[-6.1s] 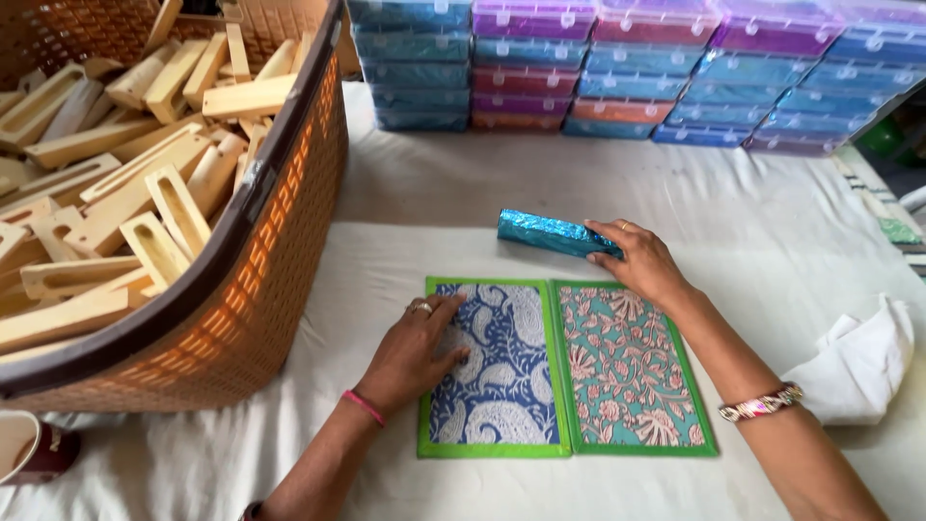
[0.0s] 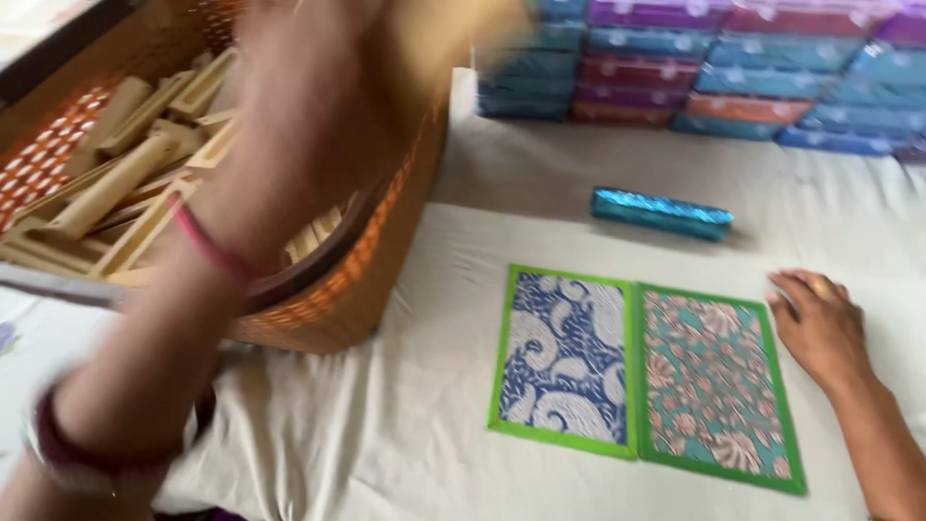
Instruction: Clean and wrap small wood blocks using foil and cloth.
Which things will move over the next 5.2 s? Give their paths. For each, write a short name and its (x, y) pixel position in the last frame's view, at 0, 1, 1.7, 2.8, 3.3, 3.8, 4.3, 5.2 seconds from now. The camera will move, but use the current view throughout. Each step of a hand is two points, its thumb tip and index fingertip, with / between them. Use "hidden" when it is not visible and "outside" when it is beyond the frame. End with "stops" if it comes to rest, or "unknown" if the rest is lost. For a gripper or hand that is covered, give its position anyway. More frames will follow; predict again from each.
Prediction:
white cloth: hidden outside (862, 339) (623, 363) (655, 365) (655, 372) (656, 329) (584, 364)
grooved wood block: hidden (772, 335) (591, 335) (604, 337) (614, 350) (589, 322) (609, 356) (596, 320)
right hand: (774, 296)/(774, 276) outside (871, 330)/(891, 283) (630, 378)/(632, 331) (661, 370)/(648, 338) (672, 392)/(653, 367) (661, 357)/(643, 310) (613, 408)/(592, 372)

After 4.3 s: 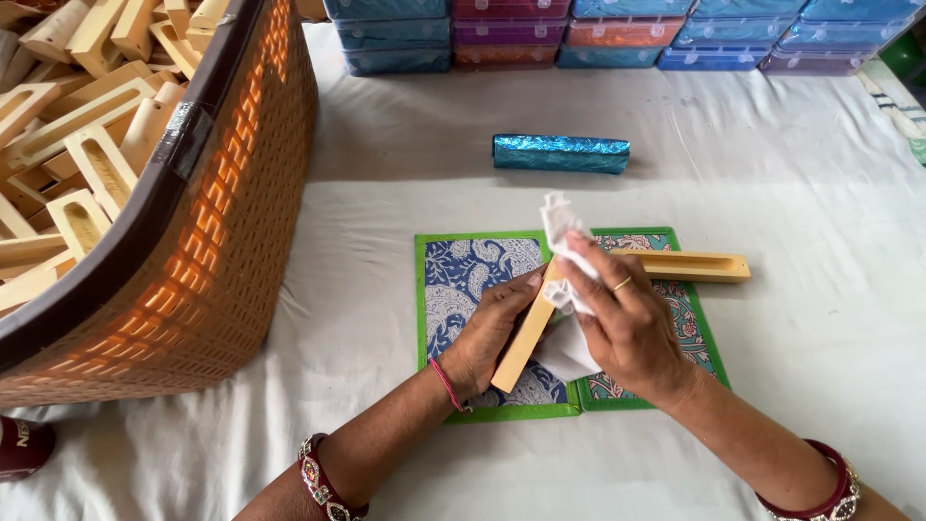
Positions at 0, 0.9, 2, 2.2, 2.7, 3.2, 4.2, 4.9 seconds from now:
white cloth: (570, 287) (505, 334) (581, 298) (533, 339) (575, 296) (558, 317) (547, 337) (536, 327)
grooved wood block: (531, 321) (515, 287) (549, 310) (529, 290) (551, 307) (540, 299) (532, 299) (519, 293)
left hand: (533, 280)/(561, 279) (492, 257)/(520, 255) (525, 281)/(550, 257) (496, 263)/(529, 244) (490, 254)/(547, 248) (527, 282)/(552, 250) (482, 253)/(533, 243) (490, 270)/(516, 265)
right hand: (579, 314)/(554, 269) (539, 375)/(512, 343) (594, 294)/(580, 242) (554, 341)/(535, 296) (586, 293)/(570, 241) (571, 311)/(551, 268) (554, 334)/(528, 307) (545, 367)/(513, 331)

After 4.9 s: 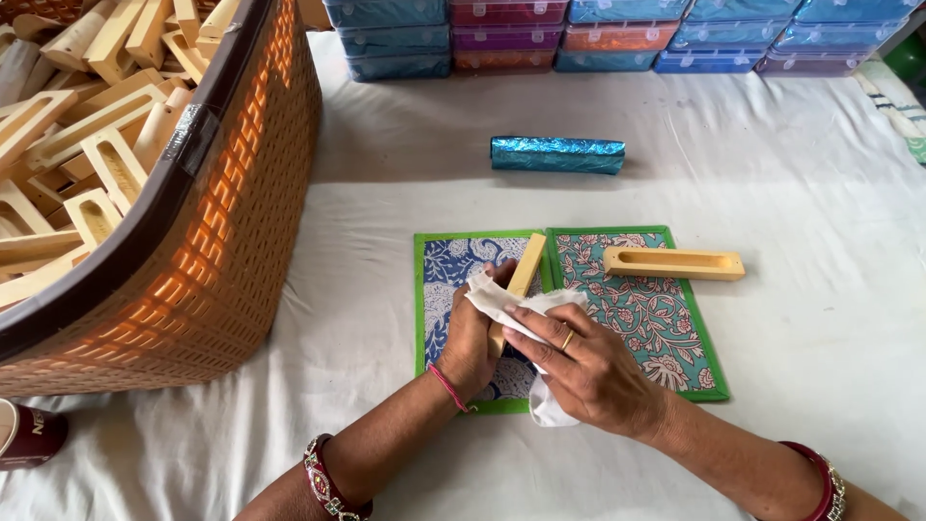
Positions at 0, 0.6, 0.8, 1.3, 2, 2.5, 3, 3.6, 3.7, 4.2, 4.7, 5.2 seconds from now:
white cloth: (532, 326) (557, 318) (527, 335) (520, 363) (539, 327) (592, 297) (605, 315) (510, 328) (508, 346) (523, 340) (563, 318) (563, 323)
grooved wood block: (517, 294) (515, 299) (513, 281) (521, 281) (539, 295) (555, 303) (556, 296) (523, 273) (508, 270) (493, 268) (529, 297) (546, 307)
left hand: (488, 271)/(514, 266) (510, 284)/(523, 263) (505, 284)/(513, 255) (503, 269)/(530, 262) (503, 269)/(540, 282) (564, 333)/(553, 294) (549, 299)/(551, 282) (473, 253)/(525, 271) (468, 254)/(515, 275) (477, 260)/(504, 275) (483, 261)/(538, 288) (495, 275)/(543, 295)
right hand: (542, 365)/(510, 329) (558, 287)/(534, 249) (547, 339)/(514, 310) (546, 356)/(514, 331) (549, 343)/(532, 306) (602, 293)/(582, 258) (591, 284)/(596, 240) (534, 362)/(508, 343) (526, 381)/(500, 371) (528, 372)/(520, 359) (564, 319)/(536, 293) (561, 333)/(543, 316)

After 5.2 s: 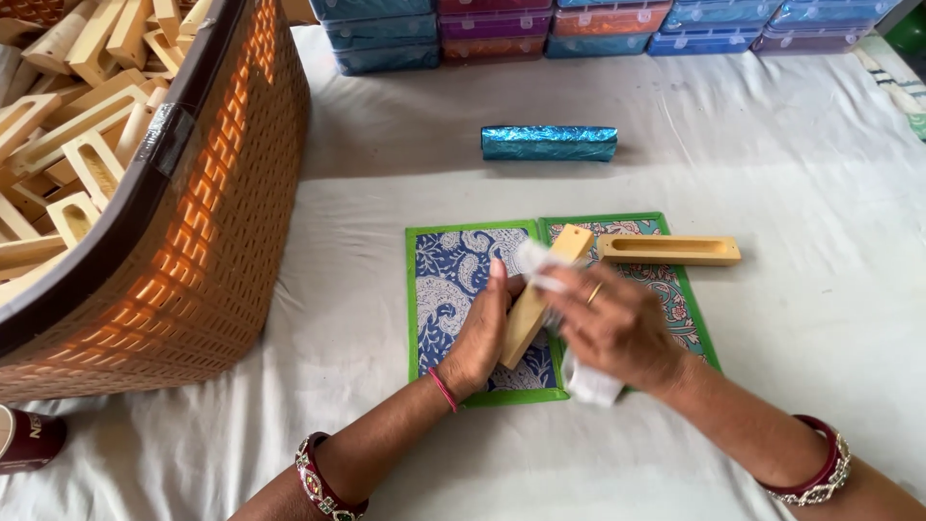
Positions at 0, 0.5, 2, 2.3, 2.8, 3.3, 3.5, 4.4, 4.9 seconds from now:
white cloth: (561, 311) (593, 320) (581, 316) (533, 322) (561, 330) (528, 353) (508, 348) (593, 312) (566, 331)
grooved wood block: (544, 295) (545, 300) (531, 281) (528, 273) (533, 278) (521, 282) (527, 275) (549, 300) (526, 286)
left hand: (492, 263)/(542, 283) (554, 306)/(549, 297) (519, 267)/(539, 273) (513, 265)/(534, 264) (519, 267)/(538, 264) (507, 261)/(529, 252) (506, 262)/(531, 252) (546, 290)/(556, 287) (513, 267)/(534, 279)
right hand: (559, 321)/(541, 303) (579, 304)/(560, 263) (571, 288)/(562, 262) (543, 364)/(523, 349) (553, 327)/(540, 294) (549, 383)/(530, 374) (514, 391)/(496, 379) (586, 268)/(585, 230) (561, 307)/(541, 260)

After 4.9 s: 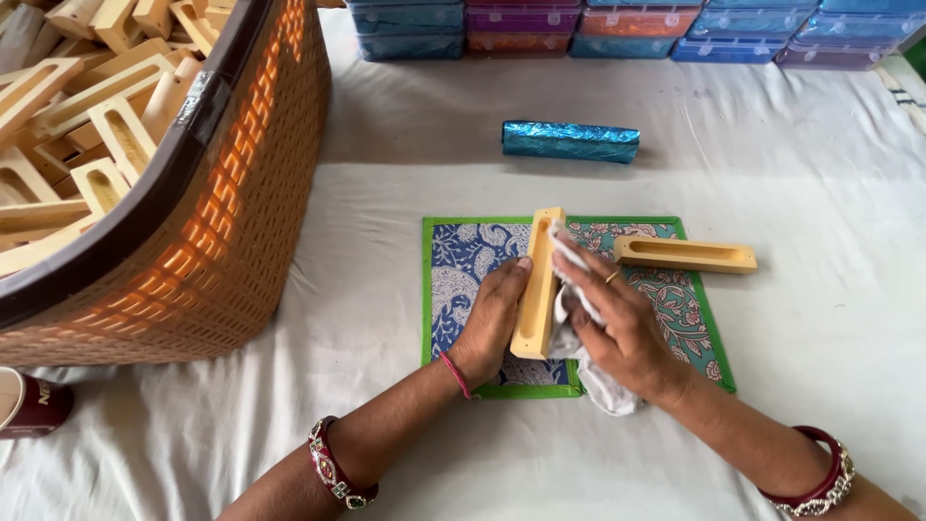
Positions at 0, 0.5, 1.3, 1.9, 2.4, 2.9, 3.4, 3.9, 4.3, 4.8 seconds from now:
white cloth: (579, 330) (528, 333) (581, 310) (538, 301) (550, 310) (600, 317) (584, 318) (554, 370) (525, 343) (586, 337)
grooved wood block: (538, 284) (519, 270) (537, 303) (528, 275) (531, 269) (546, 305) (536, 301) (502, 268) (515, 278) (517, 276)
left hand: (527, 263)/(546, 277) (501, 250)/(524, 267) (521, 255)/(558, 283) (511, 256)/(537, 281) (503, 246)/(544, 271) (556, 281)/(568, 294) (543, 268)/(558, 267) (488, 236)/(498, 237) (486, 231)/(529, 246) (493, 236)/(524, 242)
right hand: (574, 306)/(557, 258) (522, 377)/(507, 360) (587, 300)/(567, 253) (542, 346)/(508, 326) (550, 341)/(513, 316) (598, 283)/(592, 226) (574, 297)/(595, 231) (550, 391)/(523, 372) (530, 356)/(511, 336) (520, 382)/(511, 359)

